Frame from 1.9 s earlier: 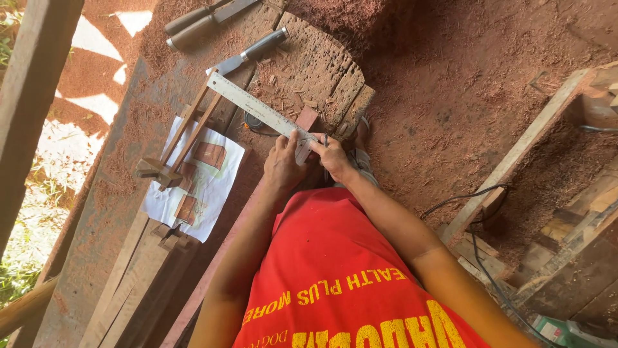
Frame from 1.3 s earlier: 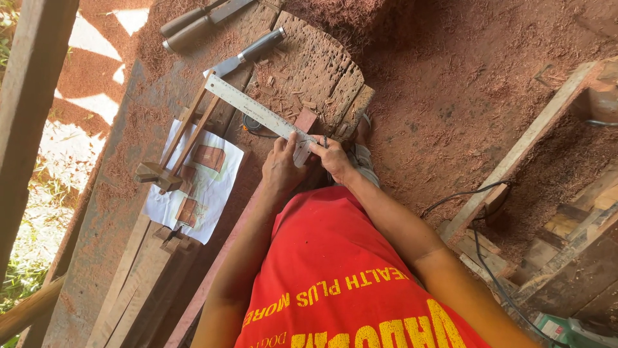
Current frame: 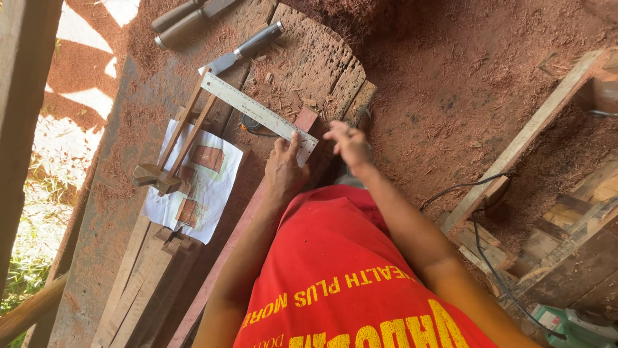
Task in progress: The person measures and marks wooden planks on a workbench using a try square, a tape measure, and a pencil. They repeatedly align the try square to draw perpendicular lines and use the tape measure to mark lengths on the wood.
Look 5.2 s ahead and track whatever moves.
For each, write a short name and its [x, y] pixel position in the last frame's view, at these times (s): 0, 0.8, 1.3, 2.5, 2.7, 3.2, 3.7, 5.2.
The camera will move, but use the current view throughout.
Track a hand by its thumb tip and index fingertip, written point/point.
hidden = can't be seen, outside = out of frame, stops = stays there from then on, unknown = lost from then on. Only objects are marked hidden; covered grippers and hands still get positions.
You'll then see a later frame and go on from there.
metal try square: [266, 116] [259, 115] [261, 116] [347, 77] [331, 79] [317, 80] [316, 78] [319, 121]
silver marking pen: hidden [317, 130] [326, 131] [382, 116] [371, 116] [341, 116] hidden hidden
long reddish wooden plank: [211, 276] [211, 276] [211, 276] [230, 253] stops
left hand: [306, 162]/[295, 131] [317, 159]/[291, 132] [301, 162]/[292, 131] [226, 272]/[217, 251] [227, 274]/[214, 256] [225, 274]/[212, 258] [193, 291]/[184, 307] outside
right hand: [334, 127]/[329, 125] [306, 127]/[304, 125] [312, 127]/[317, 131] [369, 112]/[366, 103] [350, 121]/[357, 102] [329, 118]/[331, 103] [312, 115]/[321, 95] [322, 146]/[318, 133]

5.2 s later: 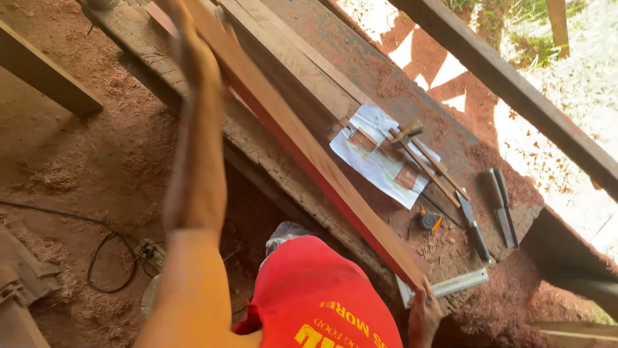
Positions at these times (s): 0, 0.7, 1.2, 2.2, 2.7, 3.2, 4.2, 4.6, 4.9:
metal try square: [446, 287] [442, 281] [435, 301] outside outside outside [484, 340] [458, 303] [448, 278]
silver marking pen: hidden hidden hidden outside outside outside outside outside [424, 330]
long reddish wooden plank: [275, 114] [289, 148] [298, 172] [297, 171] [308, 185] [306, 189] [309, 184] [308, 193] [314, 203]
right hand: [426, 286]/[426, 278] [410, 276]/[421, 308] [406, 309]/[403, 313] outside outside outside outside [439, 344]/[440, 339] [427, 317]/[425, 310]

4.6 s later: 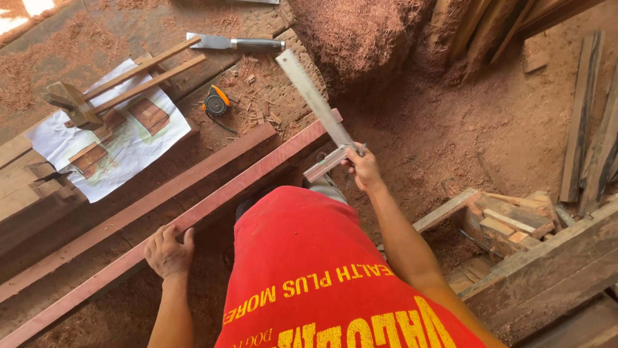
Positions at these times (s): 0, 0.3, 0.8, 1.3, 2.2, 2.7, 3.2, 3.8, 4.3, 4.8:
metal try square: [322, 108] [296, 106] [295, 101] [297, 100] [298, 101] [295, 100] [296, 99] [296, 100] [297, 102] [350, 102]
silver marking pen: [357, 158] [338, 152] [329, 161] [330, 159] [331, 159] [331, 157] [368, 125] [354, 149] [360, 154] [381, 161]
long reddish wooden plank: [166, 232] [182, 223] stops
left hand: [191, 230]/[175, 225] [276, 185]/[262, 164] [323, 157]/[317, 125] [325, 157]/[321, 127] [327, 157]/[322, 128] [322, 155]/[321, 127] [315, 155]/[319, 127] [312, 152]/[318, 127] [313, 155]/[319, 128] [301, 174]/[285, 143]
right hand: [350, 149]/[349, 143] [327, 146]/[322, 143] [320, 144]/[317, 139] [322, 143]/[317, 139] [323, 143]/[318, 139] [323, 141]/[317, 138] [384, 117]/[364, 118] [347, 142]/[346, 142] [351, 155]/[355, 158] [370, 142]/[364, 143]

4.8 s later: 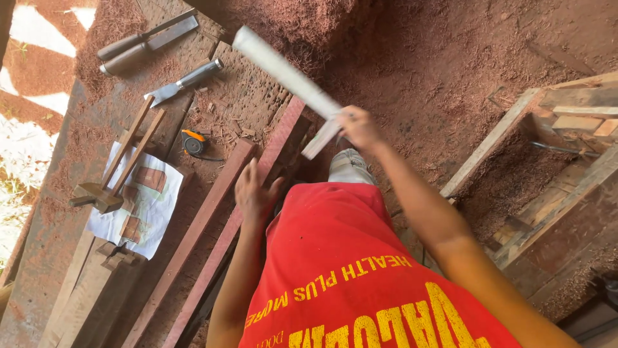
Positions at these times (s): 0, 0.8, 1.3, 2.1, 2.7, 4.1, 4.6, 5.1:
metal try square: [300, 85] [351, 87] [322, 92] [256, 108] [258, 107] [263, 103] [264, 103] [258, 104]
silver marking pen: [354, 132] [396, 128] [376, 131] [318, 135] [320, 134] [326, 135] [326, 134] [328, 113]
long reddish wooden plank: [224, 242] [217, 246] [208, 256] [216, 248] stops
left hand: [282, 179]/[252, 157] [245, 219]/[225, 208] [235, 217]/[228, 210] [300, 158]/[285, 133] [296, 153]/[284, 131] [297, 157]/[286, 129] [297, 158]/[286, 129] [289, 151]/[286, 129]
right hand: [339, 116]/[336, 118] [382, 124]/[378, 122] [359, 132]/[353, 125] [305, 138]/[303, 136] [306, 139]/[306, 131] [311, 136]/[309, 130] [311, 137]/[309, 130] [333, 106]/[323, 110]

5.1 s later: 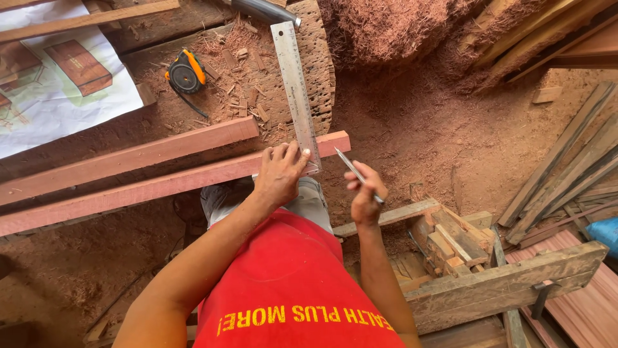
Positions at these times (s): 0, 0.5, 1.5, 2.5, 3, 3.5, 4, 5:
metal try square: [298, 101] [299, 100] [299, 103] [409, 152] [388, 150] [297, 112] [302, 108] [304, 112]
silver marking pen: [358, 175] [347, 186] [330, 174] [408, 209] [388, 214] [325, 181] [323, 172] hidden
long reddish wooden plank: [121, 195] [121, 195] [121, 195] [114, 202] [114, 202] [83, 154] stops
left hand: [294, 172]/[306, 150] [293, 174]/[308, 150] [294, 180]/[307, 155] [218, 195]/[210, 177] [212, 189]/[208, 178] [292, 199]/[287, 159] [296, 178]/[313, 153] [298, 176]/[313, 152]
right hand: [369, 176]/[354, 165] [346, 182]/[341, 174] [321, 169]/[321, 162] [401, 195]/[394, 191] [380, 200]/[374, 191] [315, 167]/[313, 158] [315, 159]/[309, 151] [350, 163]/[342, 158]

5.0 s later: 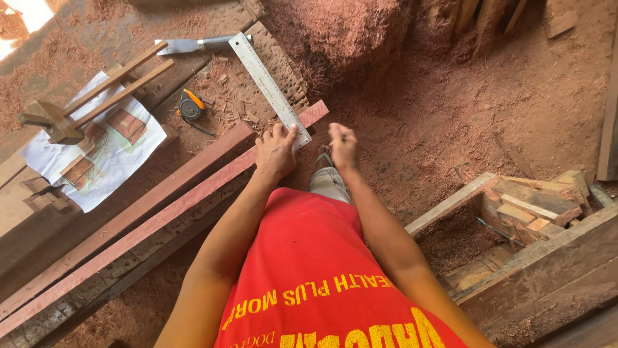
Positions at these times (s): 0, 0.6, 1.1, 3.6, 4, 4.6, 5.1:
metal try square: [273, 94] [268, 90] [271, 91] [336, 77] [392, 103] [397, 131] [374, 108]
silver marking pen: hidden [311, 123] [318, 130] hidden [383, 170] [382, 193] [372, 175]
long reddish wooden plank: [116, 221] [116, 221] [116, 221] [69, 261] [82, 247] [113, 240] [115, 248]
left hand: [291, 150]/[295, 125] [289, 146]/[291, 121] [289, 147]/[293, 122] [137, 222]/[116, 212] [139, 215]/[122, 213] [154, 209]/[148, 211] [155, 231]/[145, 220]
right hand: [333, 125]/[328, 127] [306, 120]/[303, 115] [311, 125]/[308, 123] [357, 100]/[348, 104] [393, 146]/[386, 146] [396, 172]/[388, 166] [381, 152]/[372, 149]

